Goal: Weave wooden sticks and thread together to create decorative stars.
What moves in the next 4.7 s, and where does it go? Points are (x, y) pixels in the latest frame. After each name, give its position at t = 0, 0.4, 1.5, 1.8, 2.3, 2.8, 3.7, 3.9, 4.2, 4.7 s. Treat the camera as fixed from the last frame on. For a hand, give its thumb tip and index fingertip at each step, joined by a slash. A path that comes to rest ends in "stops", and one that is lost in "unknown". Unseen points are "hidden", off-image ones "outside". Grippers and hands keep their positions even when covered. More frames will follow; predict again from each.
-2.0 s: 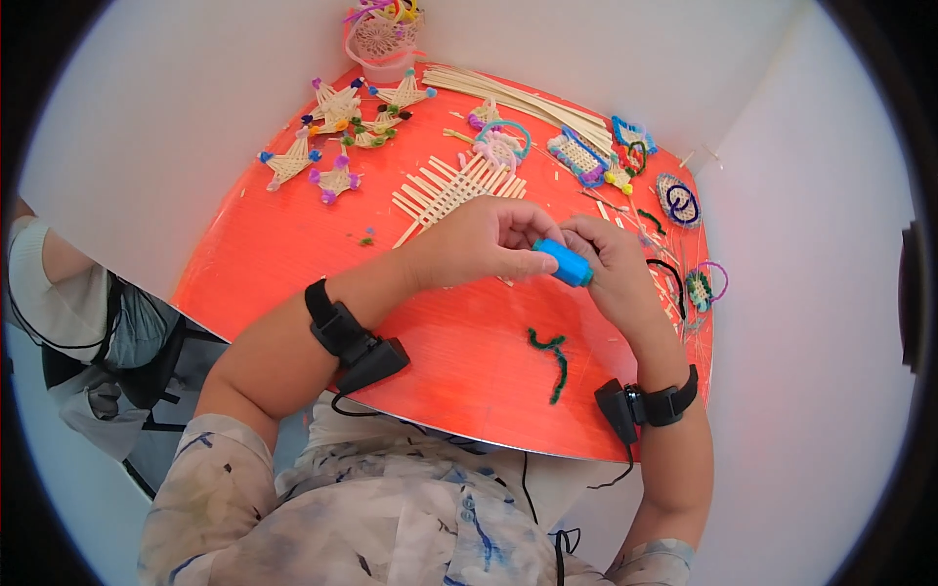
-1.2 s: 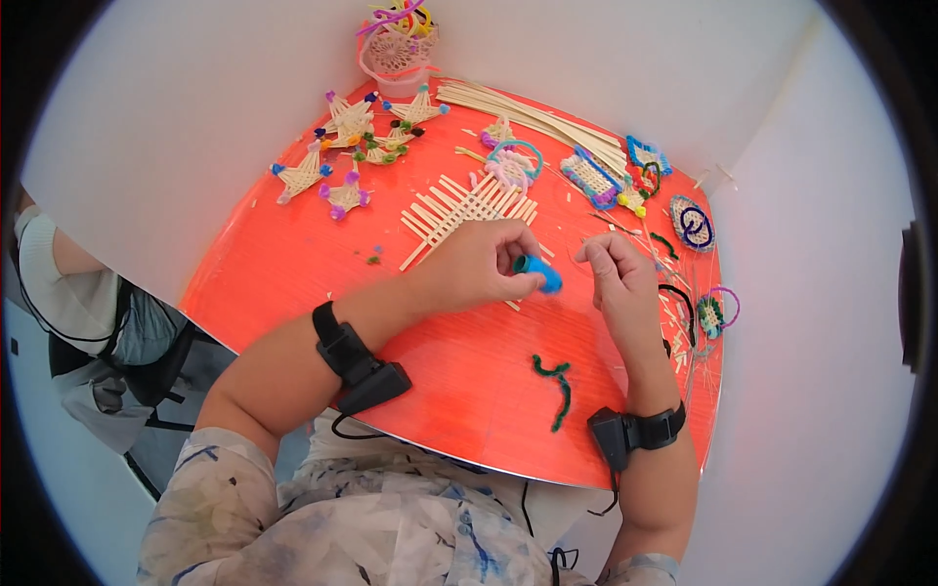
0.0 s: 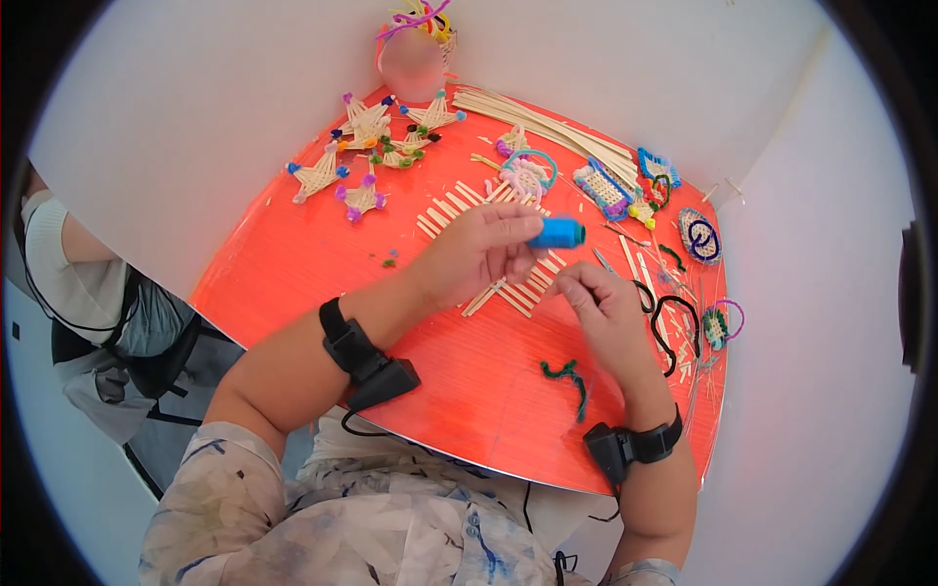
blue thread spool: (557, 233) (549, 221) (547, 206) (576, 301) (571, 299) (570, 295) (557, 243) (566, 301) (561, 242) (572, 269)
left hand: (542, 238)/(544, 232) (542, 227)/(548, 222) (512, 189)/(550, 212) (566, 306)/(572, 288) (561, 299)/(568, 285) (560, 286)/(567, 278) (542, 235)/(547, 238) (559, 287)/(560, 284) (540, 229)/(552, 237) (550, 248)/(560, 253)
right hand: (568, 281)/(565, 286) (572, 282)/(563, 292) (583, 273)/(570, 271) (600, 262)/(598, 265) (591, 271)/(587, 272) (587, 274)/(587, 274) (561, 288)/(559, 286) (592, 272)/(588, 273) (573, 280)/(569, 282) (580, 278)/(576, 282)

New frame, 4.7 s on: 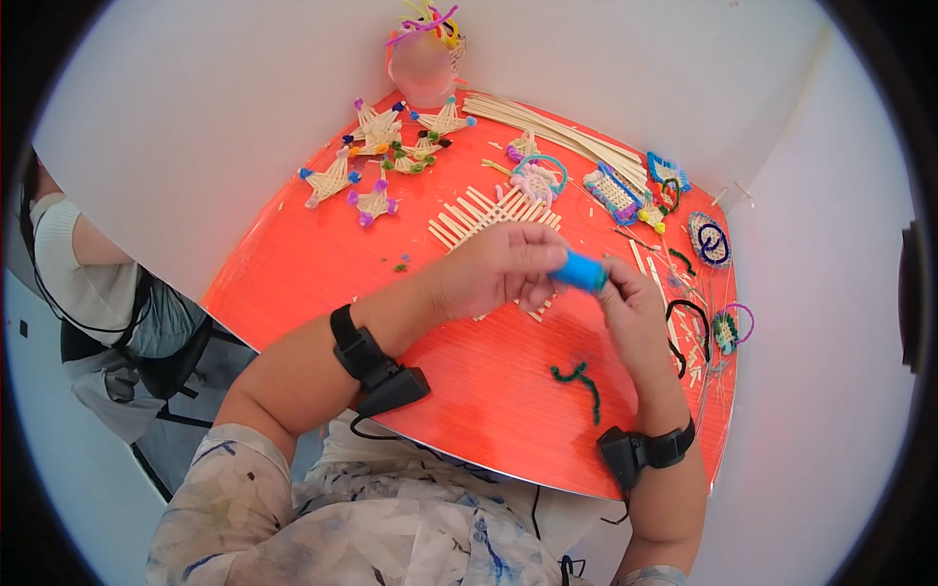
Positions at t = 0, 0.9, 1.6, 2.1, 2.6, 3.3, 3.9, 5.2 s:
blue thread spool: (579, 271) (575, 271) (558, 247) (562, 240) (561, 229) (570, 311) (558, 263) (509, 172)
left hand: (557, 250)/(566, 256) (556, 251)/(564, 252) (546, 250)/(546, 251) (549, 234)/(550, 238) (539, 217)/(542, 222) (565, 294)/(566, 283) (557, 262)/(555, 261) (485, 161)/(501, 178)
right hand: (587, 280)/(583, 285) (583, 284)/(579, 287) (574, 290)/(564, 297) (569, 291)/(565, 294) (567, 293)/(563, 294) (603, 268)/(601, 272) (578, 285)/(577, 286) (606, 265)/(604, 271)

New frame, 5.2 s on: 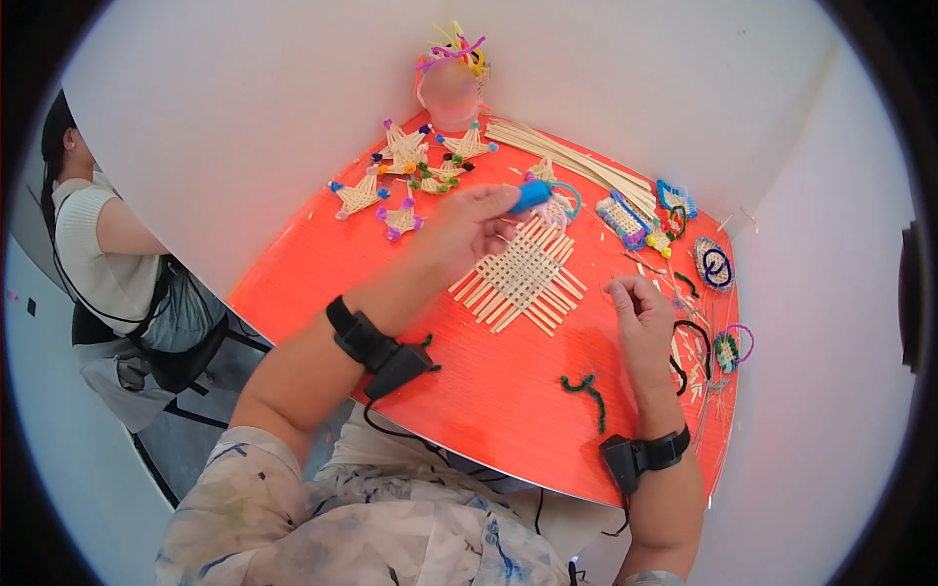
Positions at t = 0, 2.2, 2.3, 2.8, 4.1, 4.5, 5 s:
blue thread spool: (529, 196) (476, 187) stops
woven wooden stick lattice: (520, 272) (541, 204) (540, 196) (543, 207) (587, 268) (577, 280) (582, 284)
left hand: (508, 186)/(522, 202) (495, 197)/(510, 199) (492, 191)/(507, 193) (498, 200)/(513, 199) (546, 250)/(554, 239) (554, 261)/(554, 241) (560, 270)/(574, 260)
right hand: (615, 286)/(613, 291) (704, 265)/(695, 255) (737, 269)/(728, 257) (617, 307)/(624, 293) (646, 280)/(634, 277) (623, 290)/(619, 289) (623, 291)/(621, 279)

